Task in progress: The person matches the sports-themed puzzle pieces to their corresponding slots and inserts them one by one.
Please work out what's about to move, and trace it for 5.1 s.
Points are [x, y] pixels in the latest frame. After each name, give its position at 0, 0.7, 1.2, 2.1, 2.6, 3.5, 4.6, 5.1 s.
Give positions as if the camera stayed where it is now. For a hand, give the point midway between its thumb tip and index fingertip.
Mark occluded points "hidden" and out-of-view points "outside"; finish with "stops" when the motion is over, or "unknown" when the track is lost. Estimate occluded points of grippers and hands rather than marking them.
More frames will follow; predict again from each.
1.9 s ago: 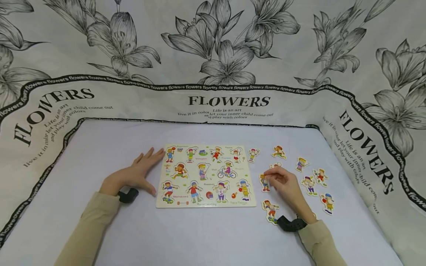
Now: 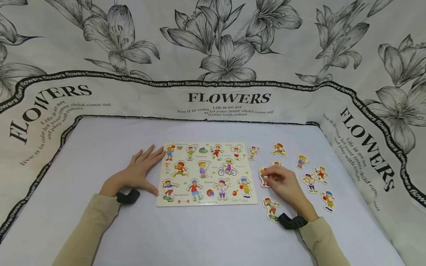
basketball player puzzle piece: [264, 177] [258, 168] [248, 161] [220, 151] [208, 148] [183, 148] [170, 153] [170, 153]
right hand: [270, 177] [264, 167] [253, 159] [226, 148] [213, 145] [189, 145] [176, 150] [176, 150]

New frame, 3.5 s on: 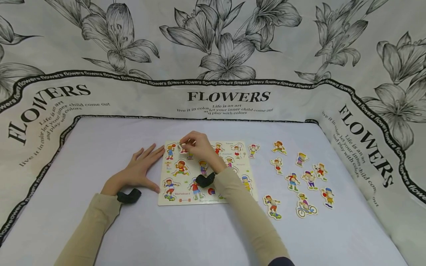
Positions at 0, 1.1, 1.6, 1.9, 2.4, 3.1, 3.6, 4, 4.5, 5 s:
basketball player puzzle piece: [183, 147] [170, 153] stops
right hand: [189, 145] [176, 149] [176, 150] [177, 150] [176, 150] [188, 146] [202, 144] [218, 141] [245, 134] [257, 144]

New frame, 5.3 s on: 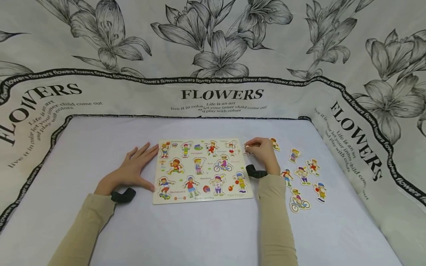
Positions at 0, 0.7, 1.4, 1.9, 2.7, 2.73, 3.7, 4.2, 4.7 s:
green-shirted player puzzle piece: [248, 149] [246, 147] [235, 140] [224, 142] [200, 144] [199, 145] [186, 150] stops
right hand: [253, 146] [252, 144] [242, 137] [229, 138] [205, 141] [204, 142] [191, 149] stops

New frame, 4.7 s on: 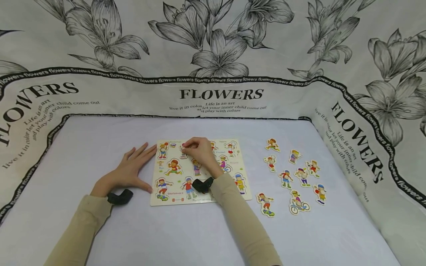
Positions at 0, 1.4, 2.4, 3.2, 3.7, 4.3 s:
right hand: [190, 148] [191, 145] [231, 144] [279, 138] [278, 144] [277, 145]

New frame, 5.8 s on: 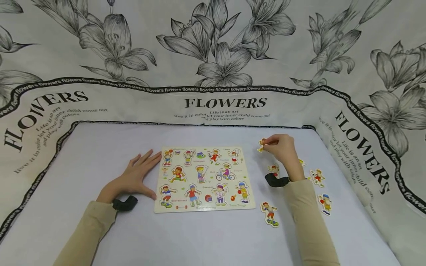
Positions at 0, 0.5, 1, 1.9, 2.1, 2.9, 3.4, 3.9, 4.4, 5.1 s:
runner puzzle piece: [264, 145] [250, 140] [230, 140] [194, 146] [188, 152] [178, 170] [177, 175] stops
right hand: [270, 145] [257, 142] [236, 141] [202, 148] [196, 151] [185, 168] [184, 173] [184, 175] [184, 174] [187, 173]

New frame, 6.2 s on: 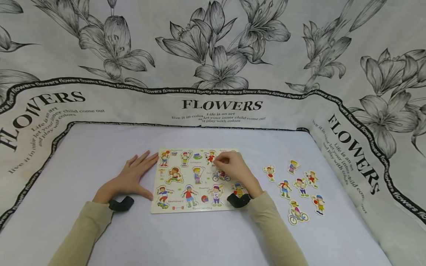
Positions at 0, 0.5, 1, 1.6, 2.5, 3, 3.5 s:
red-skirted player puzzle piece: [270, 173] [270, 173] [270, 173] [269, 172] [267, 171] [265, 170] [262, 167]
right hand: [220, 162] [249, 158] [274, 159] [274, 171] [271, 168] [269, 168] [269, 165]

